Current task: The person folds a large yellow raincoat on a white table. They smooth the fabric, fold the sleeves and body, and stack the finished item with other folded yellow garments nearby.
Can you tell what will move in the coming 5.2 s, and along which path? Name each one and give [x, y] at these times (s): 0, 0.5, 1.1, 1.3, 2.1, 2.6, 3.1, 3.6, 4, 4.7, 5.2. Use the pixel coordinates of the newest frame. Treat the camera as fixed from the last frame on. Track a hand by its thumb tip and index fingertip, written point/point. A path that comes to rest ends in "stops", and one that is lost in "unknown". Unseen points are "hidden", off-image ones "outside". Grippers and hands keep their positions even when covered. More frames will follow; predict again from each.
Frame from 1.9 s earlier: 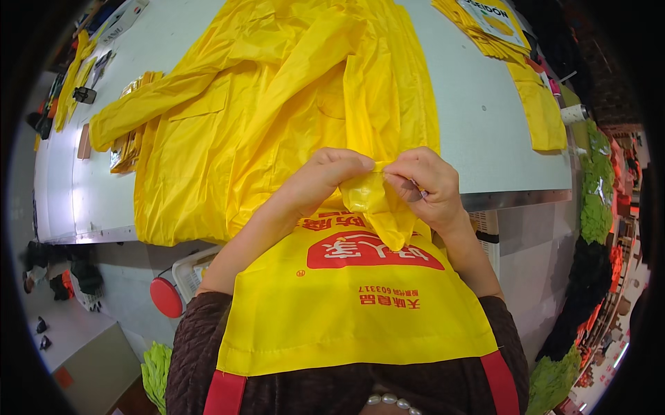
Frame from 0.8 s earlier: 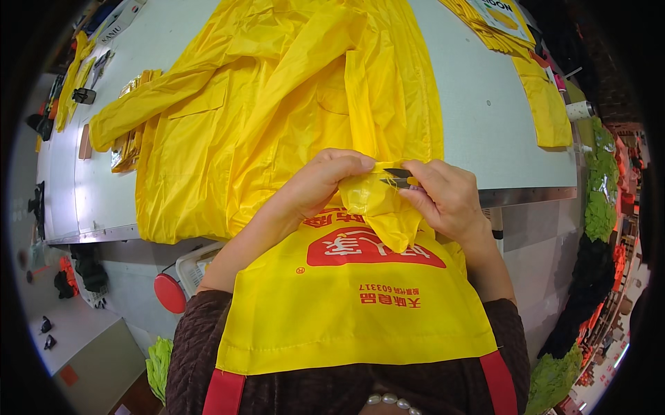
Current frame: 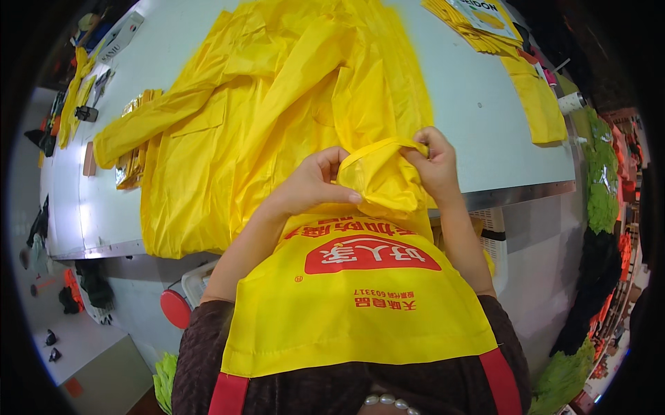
large yellow raincoat: [291, 124] [288, 120] [298, 114] [300, 114] [297, 117] [293, 117] [299, 122] [302, 112] stops
small thread snips: hidden hidden [458, 159] [425, 190] [415, 125] [383, 123] [393, 68] [411, 60] [465, 9] [473, 12] [490, 15]
left hand: [352, 190]/[354, 167] [358, 188]/[340, 187] [323, 213]/[321, 205] [188, 174]/[190, 154] [300, 148]/[283, 121] [314, 133]/[311, 121] [312, 119]/[306, 113] [305, 116]/[302, 118] [298, 122]/[298, 129] stops
right hand: [399, 154]/[413, 153] [406, 121]/[415, 124] [403, 157]/[409, 155] [371, 194]/[375, 178] [414, 139]/[419, 122] [391, 134]/[390, 127] [392, 90]/[394, 93] [400, 95]/[400, 103] [469, 31]/[472, 26] [476, 31]/[476, 33] [489, 34]/[492, 27]

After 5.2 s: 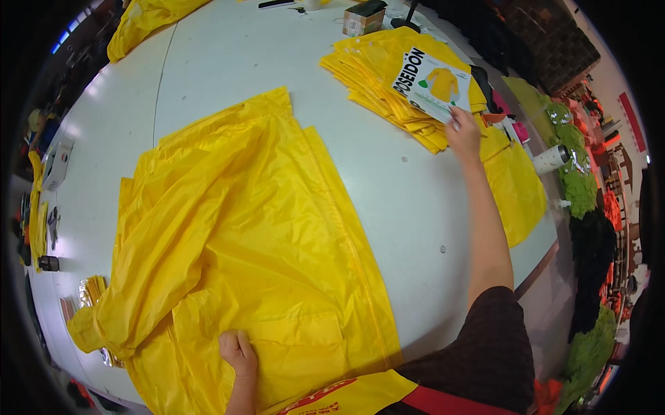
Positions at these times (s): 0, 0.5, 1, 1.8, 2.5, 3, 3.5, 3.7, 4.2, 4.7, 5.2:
large yellow raincoat: [249, 265] [249, 265] [249, 265] [249, 265] [249, 265] [204, 313] [215, 358] [230, 386] outside [181, 410] [226, 278]
small thread snips: [453, 114] [413, 90] [421, 99] [421, 98] [437, 181] [450, 195] stops
left hand: [239, 334]/[242, 340] [240, 335]/[243, 342] [241, 336]/[243, 343] [240, 337]/[243, 344] [242, 326]/[242, 332] [246, 321]/[220, 305] outside outside unknown
right hand: [445, 120]/[449, 107] [401, 90]/[404, 89] [410, 92]/[415, 93] [410, 90]/[414, 94] [420, 198]/[434, 178] [282, 345]/[270, 325] outside outside outside unknown

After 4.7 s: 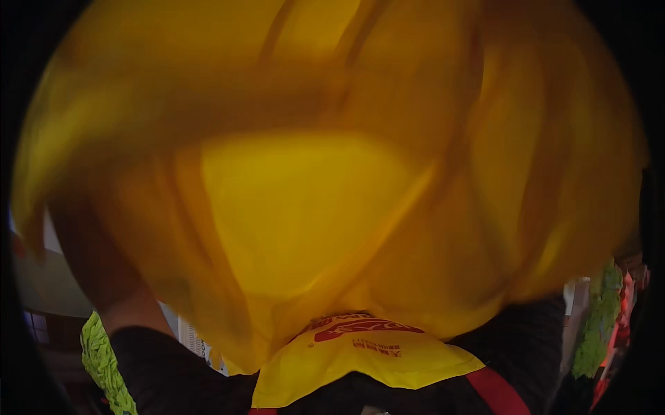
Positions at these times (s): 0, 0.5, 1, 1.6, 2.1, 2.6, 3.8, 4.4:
large yellow raincoat: [322, 176] [358, 182] [358, 195] [385, 210] [374, 197] [381, 200] [390, 189] [400, 191]
small thread snips: [526, 211] [526, 211] [526, 211] [526, 211] [526, 211] [526, 211] [374, 199] [336, 145]
left hand: outside [324, 201]/[311, 176] [322, 199]/[305, 180] [278, 218]/[280, 214] [306, 213]/[304, 204] [312, 203]/[309, 202] [306, 193]/[310, 190] [310, 187]/[322, 181]
right hand: [546, 89]/[520, 67] [427, 206]/[440, 190] [437, 259]/[437, 250] [460, 271]/[459, 277] [403, 213]/[407, 207] [513, 230]/[519, 228] [374, 206]/[373, 189] [335, 149]/[336, 144]

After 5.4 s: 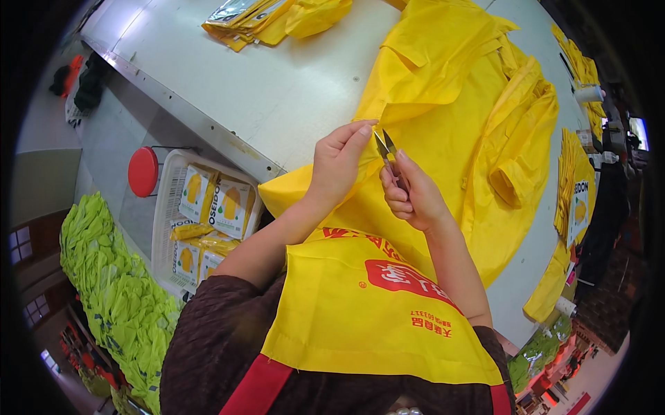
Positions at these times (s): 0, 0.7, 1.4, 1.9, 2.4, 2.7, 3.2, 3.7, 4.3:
large yellow raincoat: [447, 145] [446, 149] [445, 158] [445, 154] [454, 154] [459, 160] [459, 162] [459, 164] [452, 161]
small thread snips: [390, 158] [387, 149] [518, 260] [525, 261] stops
left hand: [364, 130]/[373, 124] [365, 135]/[374, 137] [275, 161]/[265, 164] [378, 172]/[375, 178] [443, 166]/[441, 174] [456, 181]/[451, 188] [461, 182]/[456, 182] [424, 159]/[423, 164] [432, 169]/[433, 173]
right hand: [400, 151]/[389, 181] [397, 146]/[390, 171] [519, 259]/[525, 261] [460, 181]/[462, 179] [459, 184]/[458, 184] [445, 192]/[445, 193] [457, 195]/[454, 189] [479, 197]/[476, 191] [448, 188]/[446, 184]

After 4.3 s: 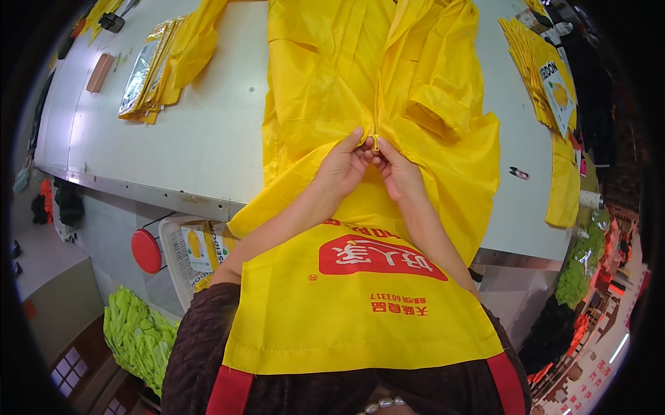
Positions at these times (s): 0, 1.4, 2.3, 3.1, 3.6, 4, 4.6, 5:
large yellow raincoat: [374, 112] [375, 95] [368, 107] [341, 125] [335, 129] [342, 125] [370, 123] [335, 136]
left hand: [357, 131]/[362, 134] [361, 157]/[360, 160] [324, 171]/[326, 175] [202, 108]/[198, 106] [198, 110]/[194, 113] [186, 120]/[185, 120] [197, 139]/[196, 140] [207, 153]/[203, 150]
right hand: [382, 140]/[379, 138] [375, 123]/[372, 116] [505, 125]/[517, 124] [399, 215]/[397, 199] [442, 285]/[439, 281] [442, 127]/[448, 138] [545, 155]/[550, 151] [444, 109]/[451, 86]

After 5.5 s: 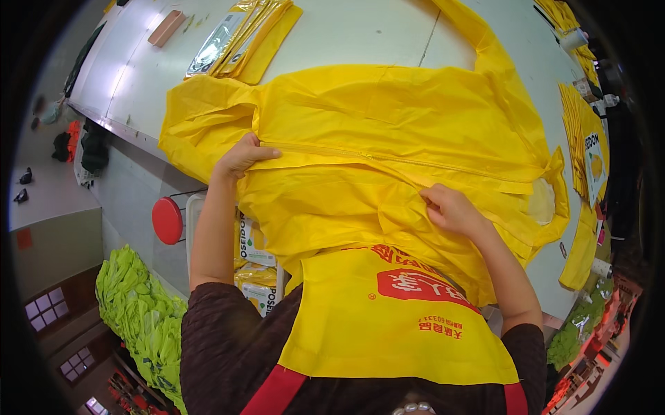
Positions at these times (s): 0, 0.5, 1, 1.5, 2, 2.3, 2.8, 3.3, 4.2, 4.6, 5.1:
large yellow raincoat: [374, 166] [374, 162] [410, 169] [431, 163] [432, 155] [431, 151] [418, 152] [392, 153] [440, 162] [441, 160] [411, 155]
left hand: [279, 152]/[283, 139] [274, 153]/[278, 138] [265, 139]/[268, 134] [262, 130]/[258, 132] [475, 160]/[473, 151] [469, 158]/[464, 155] [469, 157]/[464, 151] [417, 145]/[406, 140] [311, 143]/[303, 144] [305, 143]/[299, 140] [315, 134]/[306, 136]
right hand: [429, 204]/[427, 196] [357, 156]/[370, 156] [386, 152]/[388, 151] [541, 185]/[542, 186] [524, 172]/[526, 169] [521, 172]/[521, 173] [523, 174]/[527, 177] [455, 149]/[457, 138] [400, 152]/[398, 149] [394, 155]/[393, 149] [401, 133]/[400, 133]

